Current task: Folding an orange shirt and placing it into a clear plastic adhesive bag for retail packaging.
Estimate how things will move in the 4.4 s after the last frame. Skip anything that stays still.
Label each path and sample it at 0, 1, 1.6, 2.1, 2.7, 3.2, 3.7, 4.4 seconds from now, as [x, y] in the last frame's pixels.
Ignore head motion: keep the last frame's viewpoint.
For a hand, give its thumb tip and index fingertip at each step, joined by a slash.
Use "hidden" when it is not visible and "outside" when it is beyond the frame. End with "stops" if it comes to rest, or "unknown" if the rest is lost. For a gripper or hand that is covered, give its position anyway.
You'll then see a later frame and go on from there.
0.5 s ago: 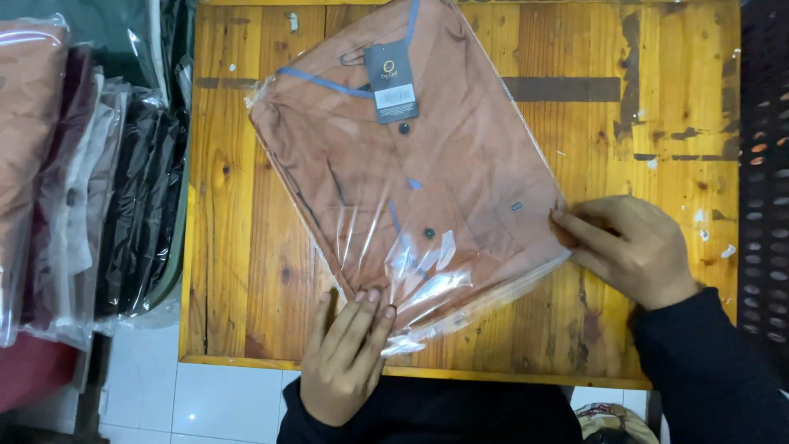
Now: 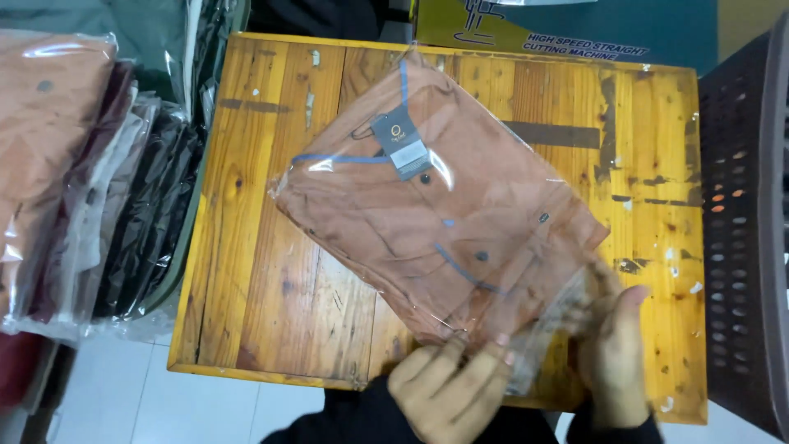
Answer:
orange shirt: [441, 216] [540, 134] [459, 180] [448, 176] [441, 172] [443, 168] [431, 159] [450, 184]
clear plastic bag: [446, 222] [548, 131] [457, 178] [446, 177] [438, 171] [439, 166] [426, 156] [449, 183]
left hand: [501, 376]/[509, 365] [388, 96]/[385, 54] [286, 104]/[294, 75] [430, 314]/[443, 261] [411, 281]/[421, 269] [411, 302]/[418, 265] [435, 306]/[441, 289] [342, 89]/[334, 92]
right hand: [623, 290]/[591, 252] [652, 185]/[668, 152] [526, 315]/[520, 271] [512, 272]/[507, 242] [481, 308]/[478, 265] [494, 297]/[491, 254] [538, 224]/[531, 222] [523, 248]/[535, 268]

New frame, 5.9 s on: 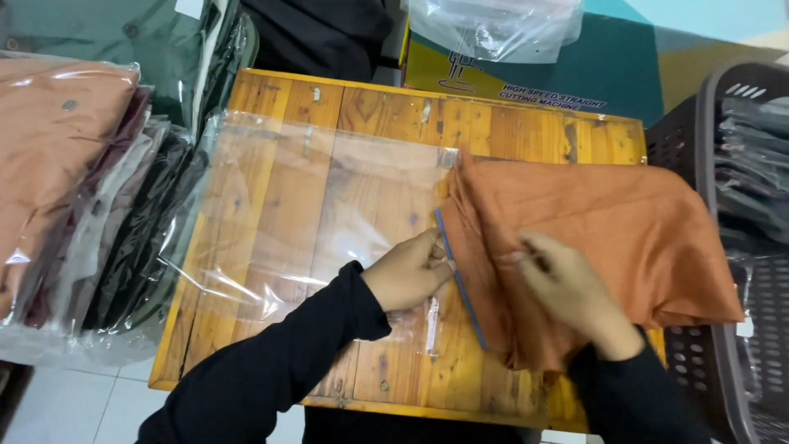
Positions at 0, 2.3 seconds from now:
orange shirt: [579, 253] [467, 259]
left hand: [452, 273]/[444, 241] [258, 318]/[296, 253]

